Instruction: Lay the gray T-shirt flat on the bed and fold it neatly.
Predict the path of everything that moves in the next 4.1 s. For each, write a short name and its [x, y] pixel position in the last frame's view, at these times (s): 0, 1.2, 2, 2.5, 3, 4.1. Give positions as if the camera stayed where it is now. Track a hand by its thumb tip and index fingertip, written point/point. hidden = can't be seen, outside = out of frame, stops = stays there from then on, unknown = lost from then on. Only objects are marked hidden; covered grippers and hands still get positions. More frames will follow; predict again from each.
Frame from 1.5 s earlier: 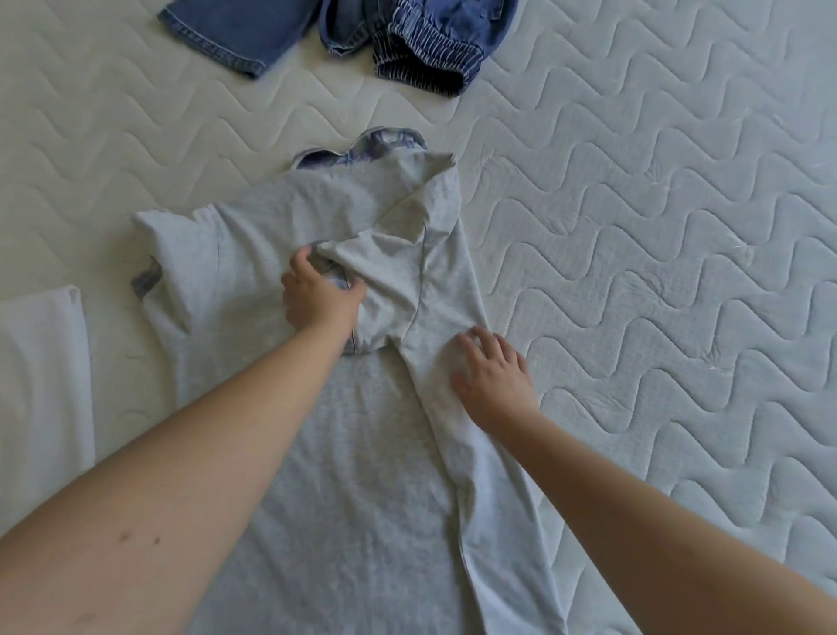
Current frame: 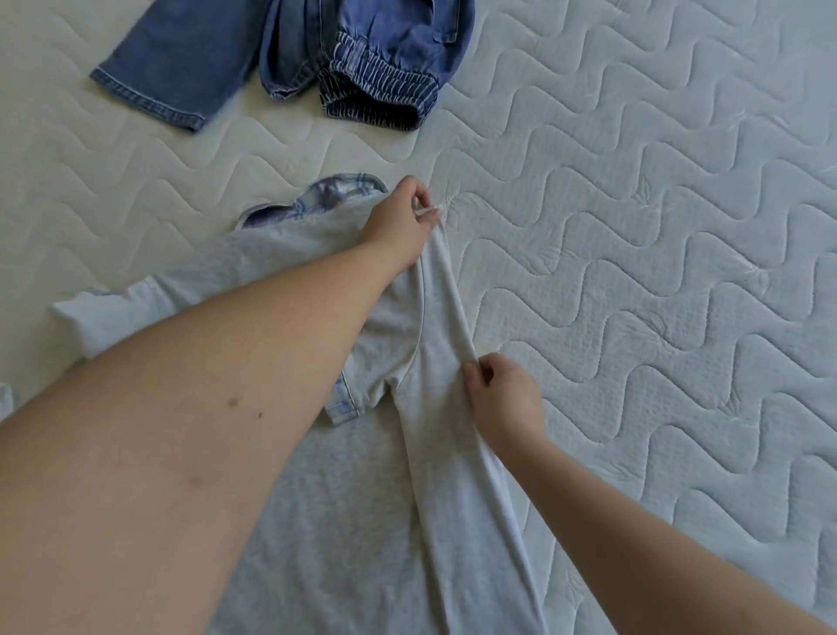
gray T-shirt with plaid collar: [360, 439] [346, 477] [309, 484] [313, 493] [304, 518] [303, 562]
left hand: [436, 207]/[426, 204] [431, 365]/[435, 306] [431, 551]/[440, 502] outside outside outside
right hand: [472, 363]/[471, 381] [458, 477]/[454, 427] outside/[480, 612] outside outside outside

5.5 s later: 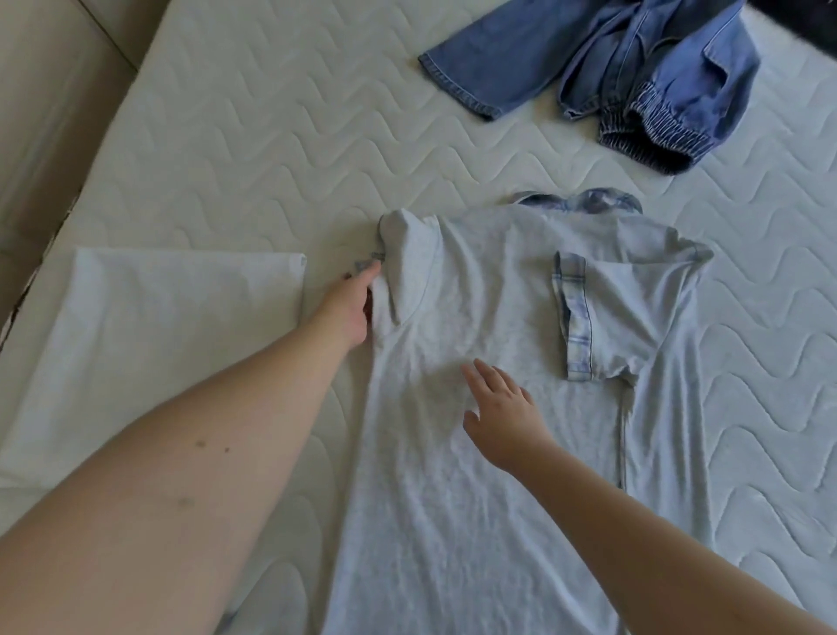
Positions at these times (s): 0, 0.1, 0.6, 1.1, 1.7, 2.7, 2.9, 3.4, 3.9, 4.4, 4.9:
gray T-shirt with plaid collar: [523, 406] [529, 406] [539, 413] [536, 411] [544, 418] [564, 407] [563, 408] [566, 389] [568, 385] [566, 392] [572, 429]
left hand: [380, 266]/[383, 271] [402, 265]/[404, 267] [521, 324]/[532, 313] [468, 290]/[449, 278] [547, 346]/[551, 345] [550, 255]/[550, 260] [546, 285]/[531, 268] [457, 230]/[451, 223] [477, 235]/[475, 219] [493, 300]/[484, 293] [441, 461]/[440, 448]
right hand: [467, 405]/[465, 360] [466, 391]/[467, 348] [521, 270]/[510, 274] [526, 315]/[522, 319] [540, 377]/[529, 363] [596, 341]/[590, 347] [580, 326]/[580, 328] [584, 297]/[578, 307] [592, 298]/[614, 259] [591, 324]/[614, 295] [468, 465]/[476, 496]

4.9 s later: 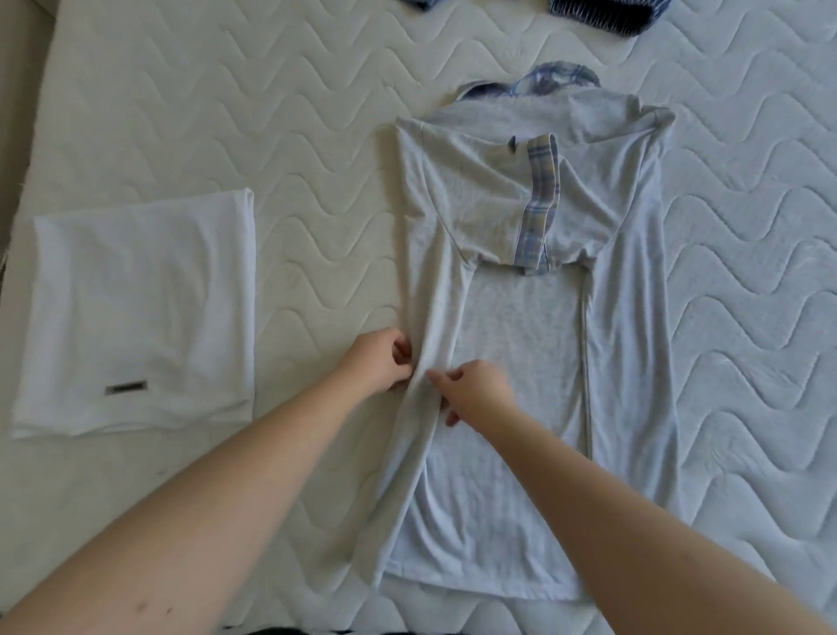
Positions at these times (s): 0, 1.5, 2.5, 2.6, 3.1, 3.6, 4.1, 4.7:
gray T-shirt with plaid collar: [530, 321] [520, 353] [533, 363] [533, 364] [539, 369] [543, 355] [547, 384] [566, 438]
left hand: [408, 369]/[406, 358] [415, 592]/[417, 528] [398, 586]/[390, 599] [403, 584]/[390, 601] [394, 591]/[383, 564] [424, 550]/[421, 555] [424, 602]/[398, 565] outside
right hand: [431, 367]/[442, 396] [455, 535]/[454, 518] [474, 567]/[479, 568] [482, 570]/[485, 568] [590, 597]/[583, 571] [655, 578]/[657, 578] [671, 620]/[707, 577] outside

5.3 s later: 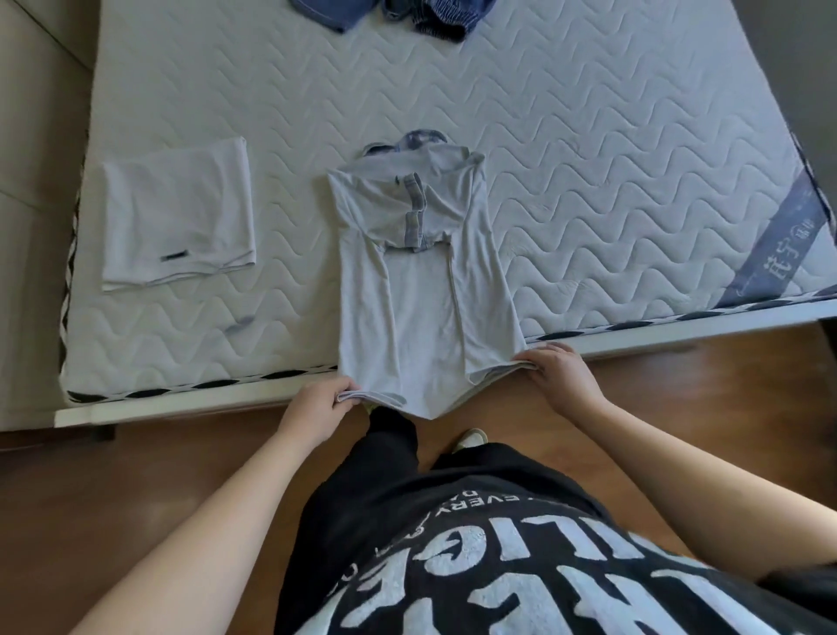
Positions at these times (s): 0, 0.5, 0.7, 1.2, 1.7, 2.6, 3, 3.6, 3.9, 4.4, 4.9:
gray T-shirt with plaid collar: [418, 268] [403, 235] [396, 211] [403, 202] [413, 219] [419, 220] [420, 214] [421, 215] [421, 214] [422, 222] [416, 226]
left hand: [357, 398]/[359, 402] [333, 325]/[346, 322] [326, 267]/[341, 263] [330, 191]/[345, 191] [348, 179]/[353, 171] [467, 168]/[463, 163] [451, 166]/[457, 160] [454, 166]/[455, 160] [465, 162]/[460, 162] [467, 152]/[461, 147] [368, 159]/[364, 157]
right hand: [526, 371]/[517, 360] [504, 295]/[496, 290] [486, 244]/[479, 242] [472, 177]/[462, 174] [467, 157]/[463, 153] [485, 171]/[486, 166] [469, 170]/[469, 171] [458, 163]/[450, 162] [494, 171]/[487, 167] [470, 189]/[479, 184] [440, 150]/[448, 141]

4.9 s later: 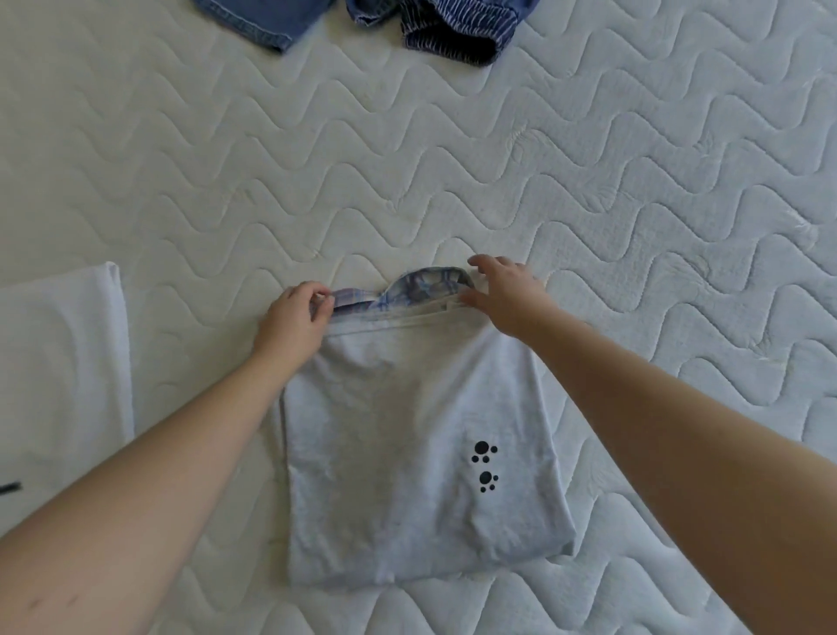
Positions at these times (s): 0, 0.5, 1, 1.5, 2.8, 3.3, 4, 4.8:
gray T-shirt with plaid collar: [418, 432] [418, 433] [413, 417] [411, 419] [398, 327] [395, 324] stops
left hand: [329, 303]/[324, 293] [301, 351]/[296, 332] [285, 312]/[280, 309] [306, 355]/[294, 343] [301, 469]/[313, 437] [341, 388]/[317, 390] [353, 420]/[341, 426] [335, 436]/[310, 439]
right hand: [459, 289]/[472, 260] [505, 313]/[518, 300] [508, 268]/[509, 264] [496, 318]/[506, 297] [551, 417]/[521, 397] [469, 375]/[490, 396] [463, 403]/[479, 415] [492, 424]/[507, 428]

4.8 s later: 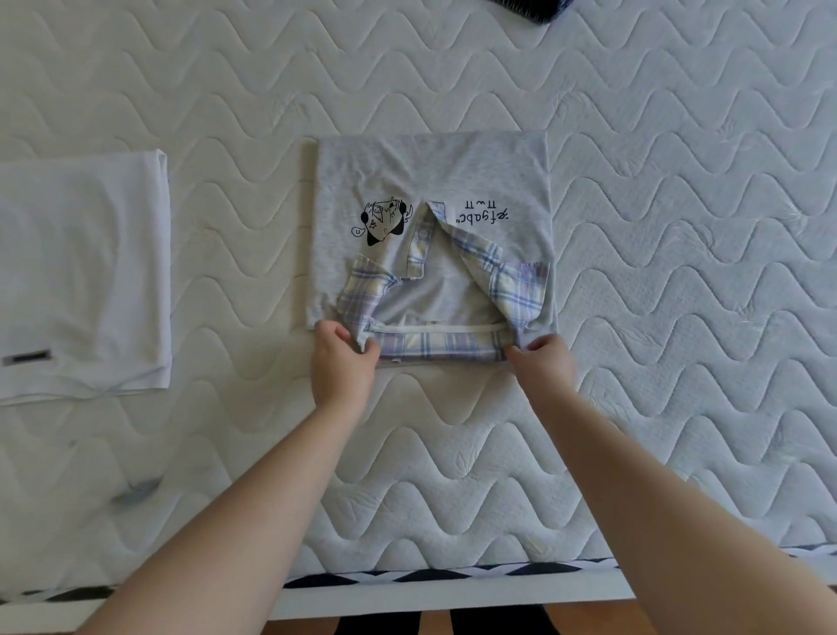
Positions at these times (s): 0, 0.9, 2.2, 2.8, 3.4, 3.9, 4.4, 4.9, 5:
gray T-shirt with plaid collar: [432, 246] [433, 244] [433, 246] [437, 246] [435, 247] [436, 247] [421, 275] [316, 507] [271, 601]
left hand: [368, 340]/[346, 338] [410, 328]/[419, 298] [312, 288]/[300, 296] [328, 310]/[328, 312] [339, 300]/[338, 320] [341, 313]/[334, 320] [309, 330]/[311, 320] [62, 477]/[76, 468] outside
right hand: [510, 348]/[523, 353] [466, 288]/[466, 282] [525, 298]/[551, 293] [547, 308]/[542, 311] [542, 302]/[538, 307] [527, 296]/[540, 317] [540, 306]/[538, 314] [568, 452]/[552, 450] [575, 532]/[559, 534]

